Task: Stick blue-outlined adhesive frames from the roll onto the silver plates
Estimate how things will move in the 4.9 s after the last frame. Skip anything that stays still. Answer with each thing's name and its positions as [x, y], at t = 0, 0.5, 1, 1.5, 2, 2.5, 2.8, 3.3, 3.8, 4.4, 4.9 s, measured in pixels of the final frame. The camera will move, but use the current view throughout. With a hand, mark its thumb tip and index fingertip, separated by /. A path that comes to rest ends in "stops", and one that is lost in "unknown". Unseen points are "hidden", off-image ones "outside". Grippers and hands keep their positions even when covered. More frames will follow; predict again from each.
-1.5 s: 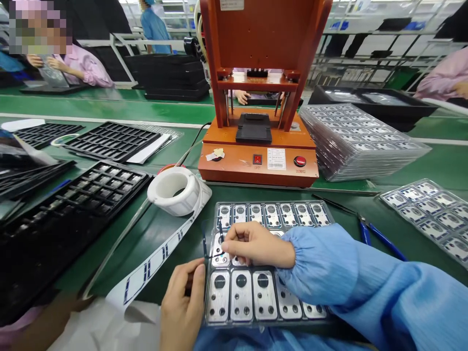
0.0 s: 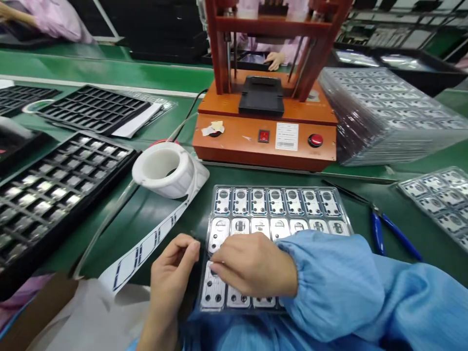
blue U-shaped adhesive frame: [203, 249] [220, 236] stops
left hand: [197, 243]/[195, 252] [212, 241]/[208, 250] [214, 244]/[211, 252] [214, 244]/[212, 252] [214, 244]/[211, 253] [214, 244]/[213, 251] [215, 243]/[213, 252] [215, 244]/[215, 251] [215, 244]/[215, 251] [216, 245]/[216, 250] [215, 248]/[217, 246]
right hand: [212, 268]/[216, 268] [226, 246]/[231, 255] [229, 246]/[232, 256] [229, 247]/[231, 256] [228, 247]/[230, 257] [227, 247]/[230, 257] [228, 246]/[230, 257] [227, 245]/[230, 257] [228, 247]/[231, 257] [230, 250]/[233, 255] [229, 249]/[238, 256]

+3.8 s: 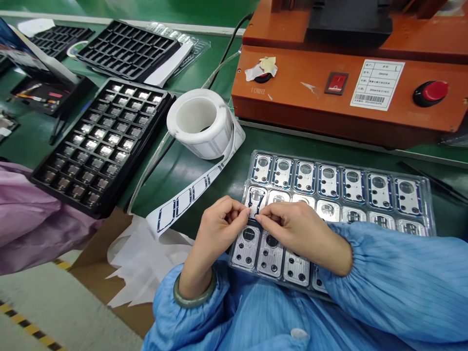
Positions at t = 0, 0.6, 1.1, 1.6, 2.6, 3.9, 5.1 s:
blue U-shaped adhesive frame: [255, 204] [255, 206] [254, 205] [248, 206] [249, 207] [260, 219] [260, 238]
silver plate with holes: [255, 202] [255, 202] [255, 202] [255, 202] [247, 203] [259, 216] [259, 236]
left hand: [247, 210]/[246, 217] [247, 212]/[247, 217] [245, 214]/[248, 213] [241, 214]/[239, 215] [242, 225]/[235, 222] [251, 227]/[253, 222] [244, 226]/[250, 230]
right hand: [260, 216]/[262, 226] [262, 219]/[263, 224] [261, 219]/[269, 227] [263, 220]/[264, 224] [266, 219]/[268, 220] [264, 212]/[276, 228] [258, 226]/[275, 237]

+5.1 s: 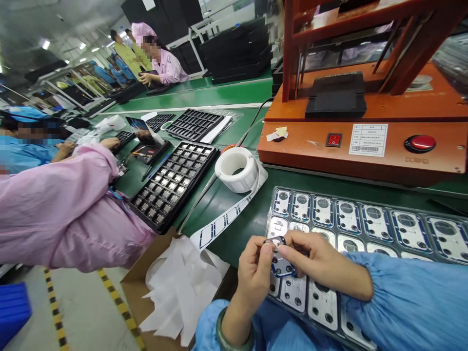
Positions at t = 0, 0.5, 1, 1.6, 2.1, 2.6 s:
blue U-shaped adhesive frame: [281, 259] [282, 268] [279, 266] [266, 259] [269, 251] [278, 237]
silver plate with holes: [280, 257] [281, 267] [279, 265] [266, 258] [268, 250] [278, 236]
left hand: [267, 247]/[273, 253] [266, 248]/[268, 263] [263, 252]/[267, 261] [251, 244]/[251, 259] [256, 234]/[258, 242] [275, 224]/[280, 221]
right hand: [278, 247]/[295, 261] [276, 258]/[291, 269] [274, 256]/[285, 268] [283, 273]/[287, 274] [283, 250]/[286, 260] [288, 225]/[290, 238]

